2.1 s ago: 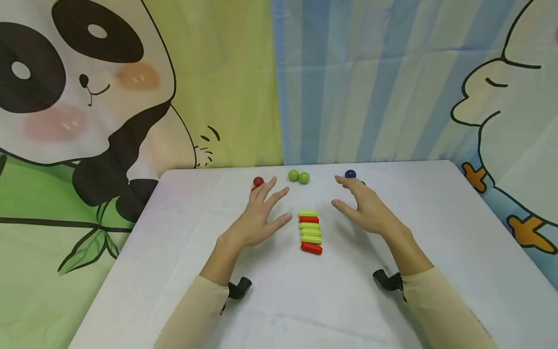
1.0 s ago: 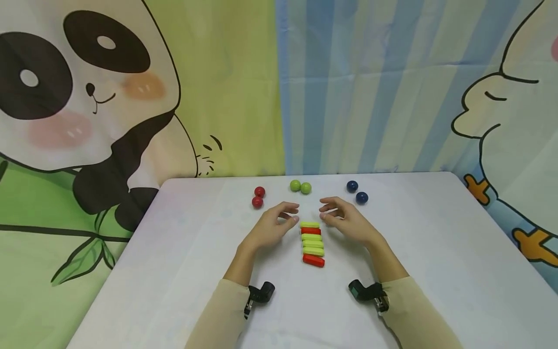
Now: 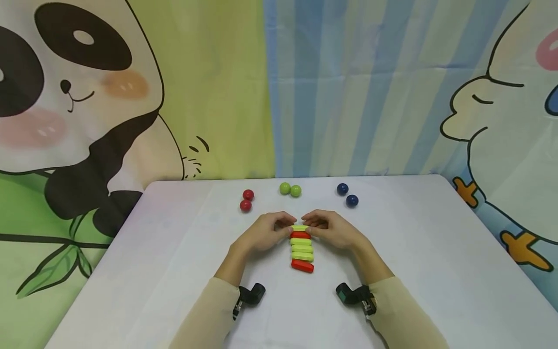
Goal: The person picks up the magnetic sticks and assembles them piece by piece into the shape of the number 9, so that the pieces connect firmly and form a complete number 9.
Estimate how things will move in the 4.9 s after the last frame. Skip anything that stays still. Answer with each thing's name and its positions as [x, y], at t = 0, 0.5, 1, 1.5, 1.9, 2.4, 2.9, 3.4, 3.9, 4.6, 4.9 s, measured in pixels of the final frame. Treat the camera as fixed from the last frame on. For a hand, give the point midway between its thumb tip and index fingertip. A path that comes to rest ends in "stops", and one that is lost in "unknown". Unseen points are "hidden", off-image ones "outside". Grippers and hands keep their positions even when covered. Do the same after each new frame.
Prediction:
dark blue magnetic ball: [352, 201] [352, 201] [352, 201] [352, 201] [352, 201] [352, 201] [352, 201] [352, 201] [351, 200] [349, 207] [338, 209]
right hand: [303, 225] [304, 226] [305, 228] [306, 225] [305, 221] [305, 220] [311, 214] [333, 201] [341, 199] [345, 205] [335, 209]

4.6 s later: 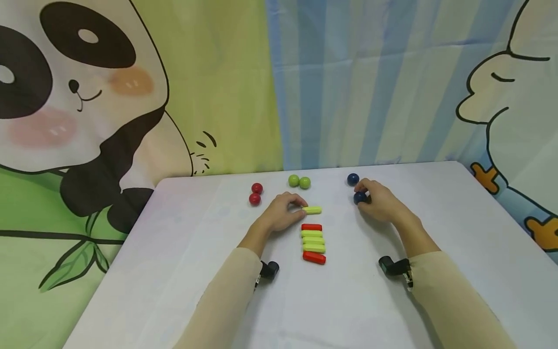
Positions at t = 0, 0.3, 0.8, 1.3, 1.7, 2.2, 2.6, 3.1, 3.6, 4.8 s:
dark blue magnetic ball: [360, 198] [349, 201] [333, 204] [326, 206] stops
left hand: [304, 210] [303, 210] [302, 210] [301, 209] [301, 209] [301, 208] [297, 207] [278, 194] [270, 198] [256, 203]
right hand: [357, 197] [346, 201] [331, 205] [323, 208] [322, 207] [321, 206] [322, 204] [320, 204] [321, 205] [319, 200]

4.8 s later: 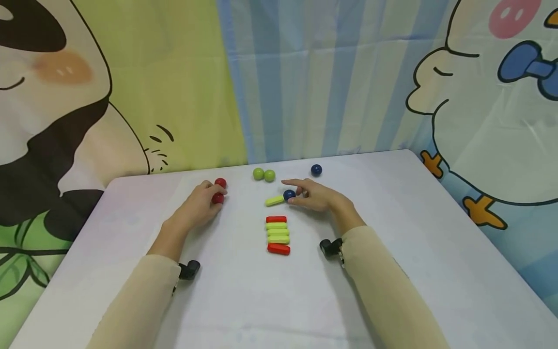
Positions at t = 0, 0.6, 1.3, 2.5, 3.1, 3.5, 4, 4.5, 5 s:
red magnetic ball: [218, 199] [238, 199] [258, 200] stops
left hand: [220, 200] [241, 200] [260, 201] stops

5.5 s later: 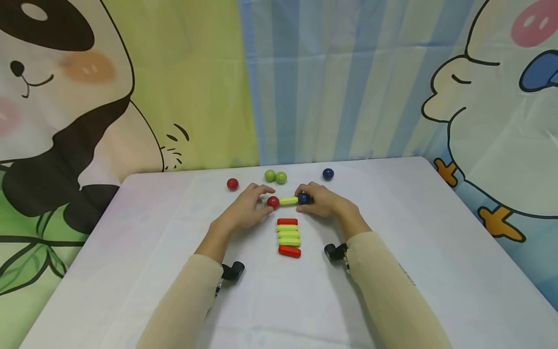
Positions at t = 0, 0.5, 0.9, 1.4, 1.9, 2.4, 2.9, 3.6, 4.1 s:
red magnetic stick: [288, 222] [288, 222] [288, 222] [288, 222] [291, 222] [292, 222] [292, 217] [280, 207] [274, 211]
left hand: [272, 201] [278, 205] [288, 214] [289, 221] [288, 222] [290, 224] [294, 219] [282, 211] [277, 210]

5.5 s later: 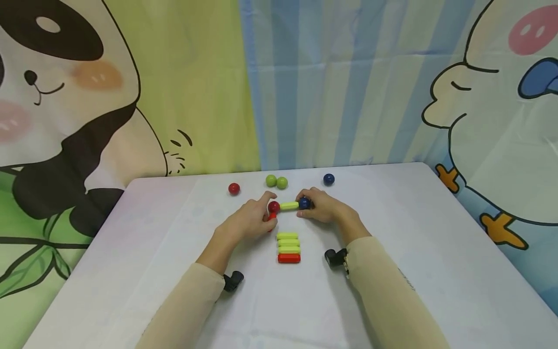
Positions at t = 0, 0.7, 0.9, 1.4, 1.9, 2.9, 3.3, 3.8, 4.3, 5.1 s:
red magnetic ball: [234, 189] [234, 189] [234, 189] [234, 189] [234, 189] [234, 189] [234, 189] [236, 194] [238, 198] [255, 224]
left hand: [273, 210] [277, 210] [276, 212] [257, 203] [243, 192] [238, 192] [242, 192] [238, 194] [242, 199] [258, 225]
right hand: [294, 209] [294, 209] [295, 209] [293, 208] [291, 206] [272, 217] [271, 220] [272, 220] [270, 218] [269, 216]

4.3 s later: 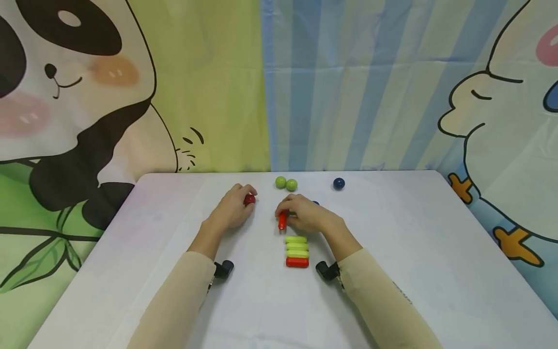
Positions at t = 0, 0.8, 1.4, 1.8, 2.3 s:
red magnetic ball: [249, 200] [267, 228] [278, 237] stops
left hand: [252, 200] [267, 227] [277, 232] stops
right hand: [279, 220] [278, 218] [278, 218] [278, 219] [298, 207]

